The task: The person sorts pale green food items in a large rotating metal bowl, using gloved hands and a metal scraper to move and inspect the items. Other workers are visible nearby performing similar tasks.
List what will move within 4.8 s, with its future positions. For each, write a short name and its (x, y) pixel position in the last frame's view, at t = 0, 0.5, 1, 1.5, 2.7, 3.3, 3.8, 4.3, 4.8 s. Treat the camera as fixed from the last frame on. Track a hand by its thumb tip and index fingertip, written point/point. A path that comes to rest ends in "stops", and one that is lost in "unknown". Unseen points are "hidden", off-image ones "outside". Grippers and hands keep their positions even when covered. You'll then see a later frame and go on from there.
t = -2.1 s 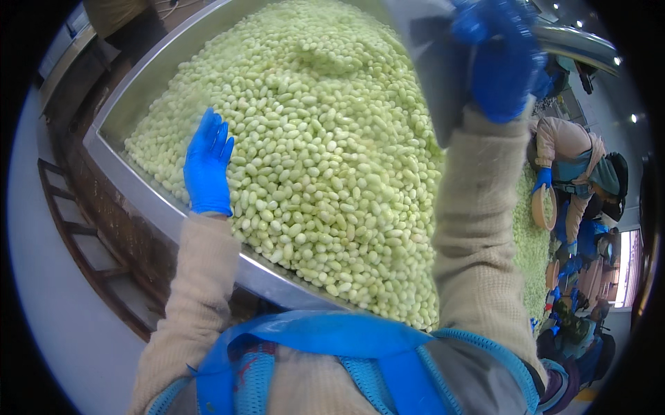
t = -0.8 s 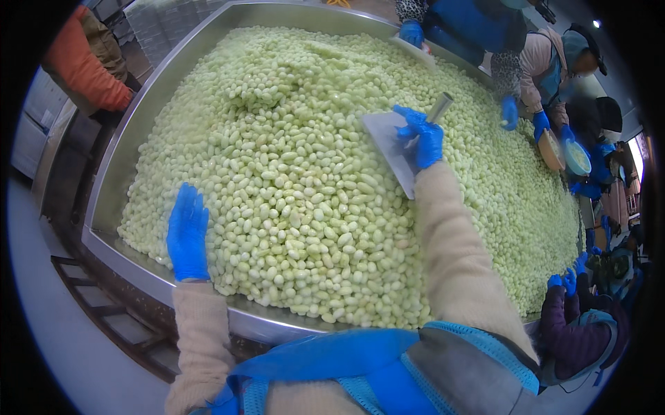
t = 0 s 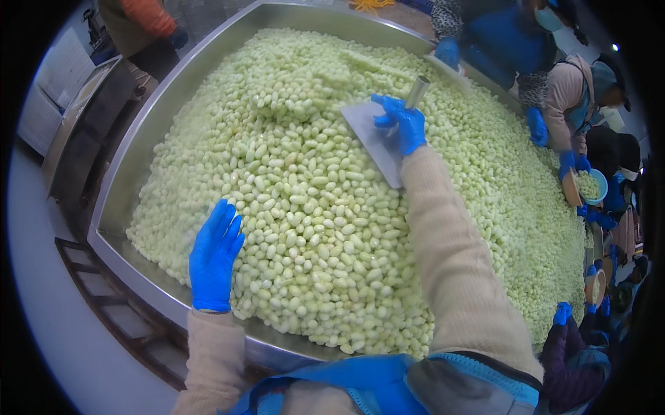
flat metal scraper with tube handle: (381, 139) (476, 63) (454, 145) (358, 31) (279, 135) (307, 134) (351, 1) (333, 145) (266, 175)
left hand: (208, 228)/(221, 205) (208, 230)/(220, 209) (222, 232)/(236, 212) (229, 250)/(248, 234) (228, 245)/(253, 227) (226, 244)/(250, 224) (226, 244)/(247, 222) (224, 237)/(242, 214) (208, 231)/(224, 206)
right hand: (389, 102)/(383, 96) (482, 50)/(479, 50) (465, 106)/(459, 100) (368, 10)/(360, 10) (274, 101)/(269, 97) (303, 101)/(299, 98) outside (332, 104)/(327, 100) (247, 124)/(242, 123)

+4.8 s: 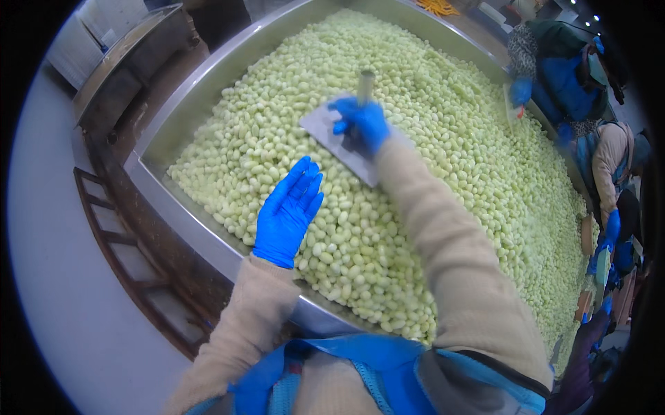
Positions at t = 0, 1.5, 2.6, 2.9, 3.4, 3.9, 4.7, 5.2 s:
flat metal scraper with tube handle: (353, 143) (466, 267) (470, 299) (473, 302) (472, 307) (521, 311) (459, 198) (501, 138)
left hand: (279, 183)/(299, 162) (373, 221)/(378, 199) (480, 278)/(483, 270) (484, 284)/(487, 274) (486, 281)/(487, 274) (534, 257)/(526, 248) (469, 141)/(463, 141) (501, 82)/(495, 75)
right hand: (342, 91)/(333, 89) (508, 309)/(509, 288) (480, 359)/(486, 347) stops

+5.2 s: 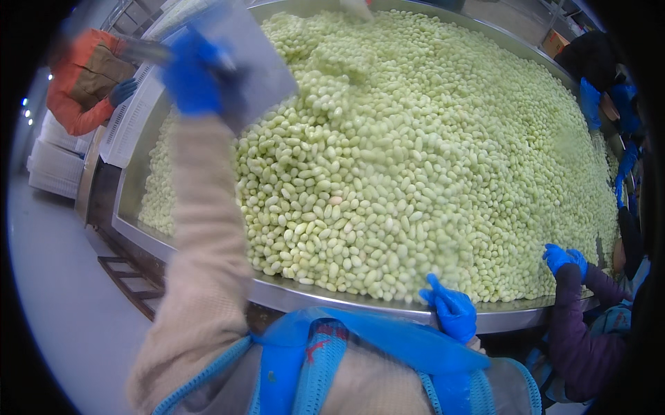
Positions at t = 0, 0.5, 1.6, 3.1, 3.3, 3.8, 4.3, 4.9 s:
flat metal scraper with tube handle: (235, 71) (241, 74) hidden (207, 158) (140, 115) (216, 130) (114, 129) (143, 128)
left hand: (199, 45)/(204, 41) (202, 36)/(214, 40) outside (191, 122)/(198, 116) (119, 92)/(128, 95) (213, 104)/(219, 100) (99, 112)/(106, 96) (125, 104)/(133, 104)
right hand: (433, 298)/(432, 279) (433, 295)/(431, 277) (431, 296)/(426, 278) (443, 284)/(442, 266) (451, 285)/(449, 266) (467, 282)/(472, 262) (458, 285)/(465, 267) (460, 284)/(467, 267)

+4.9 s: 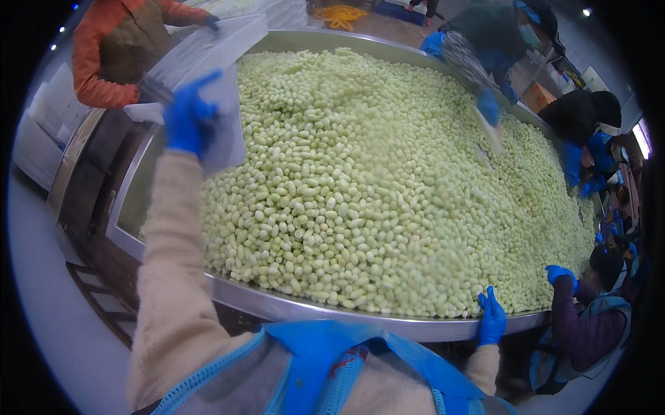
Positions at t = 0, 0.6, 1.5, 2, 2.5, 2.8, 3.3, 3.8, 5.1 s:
flat metal scraper with tube handle: (213, 122) (289, 110) (330, 125) (313, 7) (347, 91) (336, 79) (296, 88) (300, 34) (381, 158)
left hand: (190, 84)/(201, 89) (286, 80)/(290, 78) (340, 96)/(344, 98) outside (368, 69)/(366, 74) (349, 51)/(355, 54) (300, 58)/(300, 62) (297, 3)/(299, 7) (397, 135)/(397, 135)
right hand: (487, 302)/(490, 288) (485, 308)/(489, 298) (480, 303)/(484, 292) (480, 306)/(483, 298) (481, 314)/(480, 303) (481, 311)/(481, 304) (484, 320)/(483, 311) (482, 312)/(480, 306) (478, 308)/(481, 293)

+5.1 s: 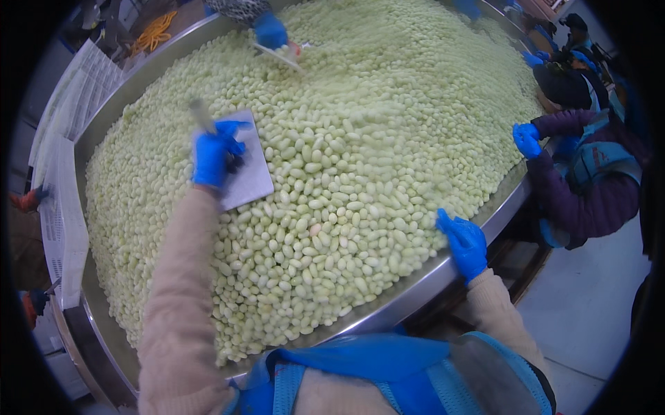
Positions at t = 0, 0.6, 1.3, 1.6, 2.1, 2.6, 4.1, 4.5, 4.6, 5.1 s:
flat metal scraper with tube handle: (235, 162) (292, 163) (391, 130) (385, 75) (341, 212) (212, 253) (239, 310) (258, 326) stops
left hand: (231, 126)/(234, 124) (266, 102)/(273, 96) (358, 99)/(357, 98) (287, 30)/(268, 26) (286, 172)/(284, 167) (140, 236)/(137, 223) (216, 286)/(198, 276) (155, 258)/(146, 241) (156, 211)/(151, 194) (184, 183)/(178, 172)
right hand: (449, 231)/(442, 215) (440, 231)/(433, 215) (470, 239)/(462, 215) (474, 244)/(461, 217) (473, 238)/(462, 220) (472, 227)/(459, 217) (462, 218)/(450, 209) (467, 207)/(457, 192) (462, 216)/(453, 200) (461, 221)/(452, 206)

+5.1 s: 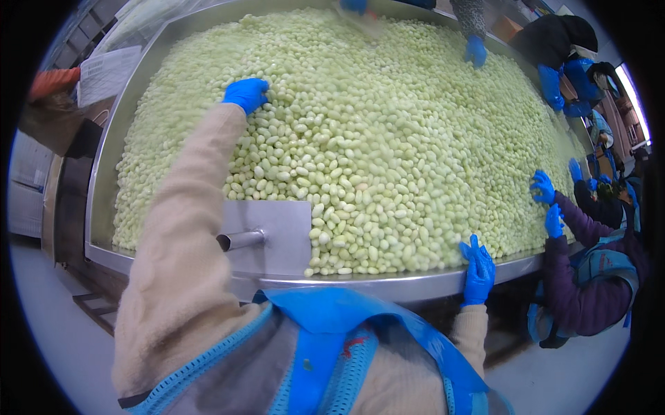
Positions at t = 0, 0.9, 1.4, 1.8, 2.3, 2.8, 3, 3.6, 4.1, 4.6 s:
left hand: (266, 99)/(264, 89) (288, 112)/(305, 107) (288, 131)/(295, 120) (335, 125)/(330, 119) (356, 157)/(350, 152) (338, 176)/(339, 165) (339, 172)/(338, 164) (348, 164)/(343, 176) (383, 225)/(384, 215) (373, 242)/(366, 213)
right hand: (474, 255)/(473, 237) (476, 255)/(476, 239) (476, 254)/(474, 239) (476, 254)/(475, 237) (464, 258)/(460, 245) (469, 269)/(462, 252) (469, 269)/(463, 253) (472, 257)/(463, 240) (469, 259)/(460, 244) (469, 260)/(459, 246)

